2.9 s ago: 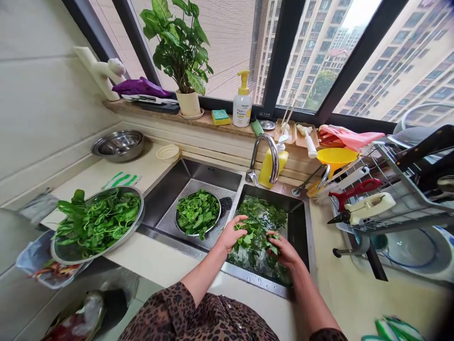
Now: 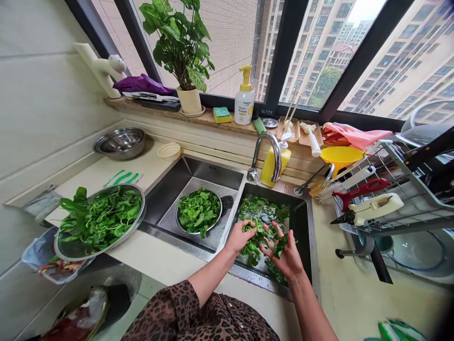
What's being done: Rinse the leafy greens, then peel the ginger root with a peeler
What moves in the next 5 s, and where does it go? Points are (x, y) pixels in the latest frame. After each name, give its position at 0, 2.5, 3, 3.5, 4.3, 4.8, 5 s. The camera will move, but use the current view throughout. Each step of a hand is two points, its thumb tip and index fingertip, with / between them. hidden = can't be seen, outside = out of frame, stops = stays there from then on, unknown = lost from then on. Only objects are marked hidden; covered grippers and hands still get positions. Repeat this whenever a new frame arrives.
bunch of leafy greens: (261, 241) (107, 224) hidden hidden hidden hidden hidden
bunch of leafy greens: hidden hidden hidden (256, 232) (267, 237) (260, 246) (260, 236)
left hand: (258, 230)/(256, 228) (106, 234)/(113, 222) (79, 212)/(78, 192) (79, 204)/(77, 198) (252, 249)/(259, 240) (251, 247)/(253, 246) (252, 236)/(252, 231)

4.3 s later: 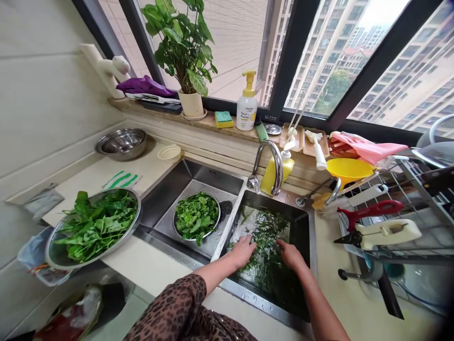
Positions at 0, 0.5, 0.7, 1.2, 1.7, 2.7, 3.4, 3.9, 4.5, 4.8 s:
bunch of leafy greens: (265, 250) (257, 260) (257, 251) (256, 255) (258, 265) (253, 250) (259, 259) (257, 260) (259, 268) (265, 271)
left hand: (249, 262)/(257, 252) (247, 260)/(250, 259) (248, 250)/(249, 244) (251, 249)/(250, 245) unknown
right hand: (281, 252)/(274, 242) (264, 259)/(261, 257) (274, 250)/(272, 240) (265, 248)/(264, 247) (267, 266)/(264, 263) (256, 240)/(256, 240) (271, 256)/(269, 248) (280, 256)/(274, 248) (260, 263)/(258, 264) (267, 274)/(265, 248)

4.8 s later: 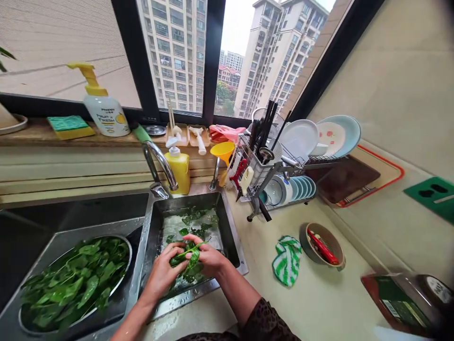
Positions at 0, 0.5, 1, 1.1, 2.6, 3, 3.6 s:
bunch of leafy greens: (189, 260) (166, 266) (165, 269) (169, 268) (177, 266) (175, 254) (165, 254)
left hand: (187, 259)/(185, 258) (162, 259)/(155, 260) (150, 267)/(148, 257) (153, 269)/(151, 261) (151, 266)/(149, 259) (146, 265)/(146, 254) (165, 269)/(165, 244)
right hand: (185, 260)/(183, 241) (211, 241)/(206, 239) (202, 270)/(200, 270) (198, 241)/(192, 240) (200, 255)/(200, 253) (192, 238)/(192, 233) (178, 262)/(168, 247)

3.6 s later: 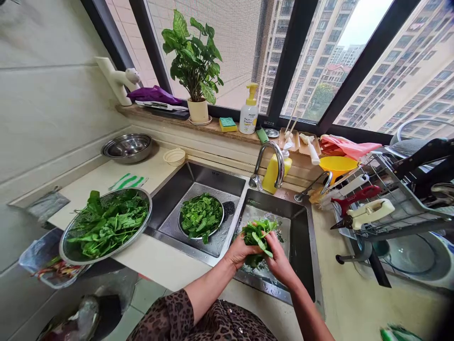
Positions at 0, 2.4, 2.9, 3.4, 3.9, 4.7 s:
bunch of leafy greens: (258, 237) (229, 216) (189, 205) (201, 211) stops
bunch of leafy greens: hidden hidden (273, 261) (260, 262) (244, 262) (263, 266)
left hand: (261, 250)/(259, 228) (234, 216)/(228, 202) (189, 205)/(186, 194) (210, 218)/(205, 202) (210, 221)/(208, 201) (208, 215)/(208, 206)

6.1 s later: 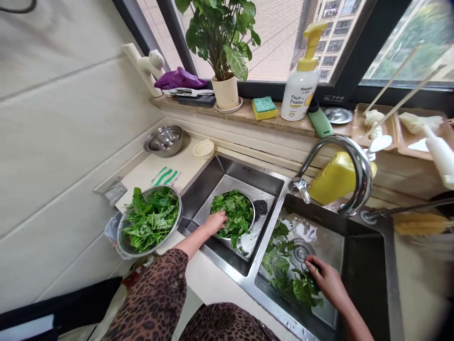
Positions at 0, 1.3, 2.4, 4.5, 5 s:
bunch of leafy greens: (231, 213) (233, 213) (234, 213) (232, 224) (232, 224)
bunch of leafy greens: (304, 286) (305, 290) (319, 302) (324, 290) (300, 282)
left hand: (224, 225)/(225, 224) (237, 199)/(238, 199) (236, 198)/(233, 193) (316, 290)/(309, 252) (293, 257)/(288, 258)
right hand: (306, 262)/(304, 262) (312, 272)/(310, 270) (323, 282)/(320, 280) (336, 278)/(325, 266) (325, 275)/(323, 267)

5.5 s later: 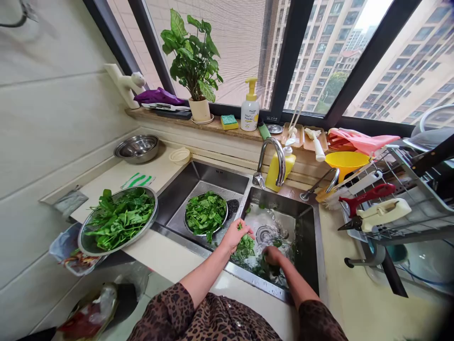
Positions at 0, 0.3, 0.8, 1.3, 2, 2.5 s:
bunch of leafy greens: (245, 246) (276, 243) (269, 245) (247, 235) (248, 239) hidden
left hand: (252, 226)/(244, 228) (261, 238)/(258, 229) (265, 236)/(262, 232) (249, 223)/(244, 223) (253, 231)/(250, 227) unknown

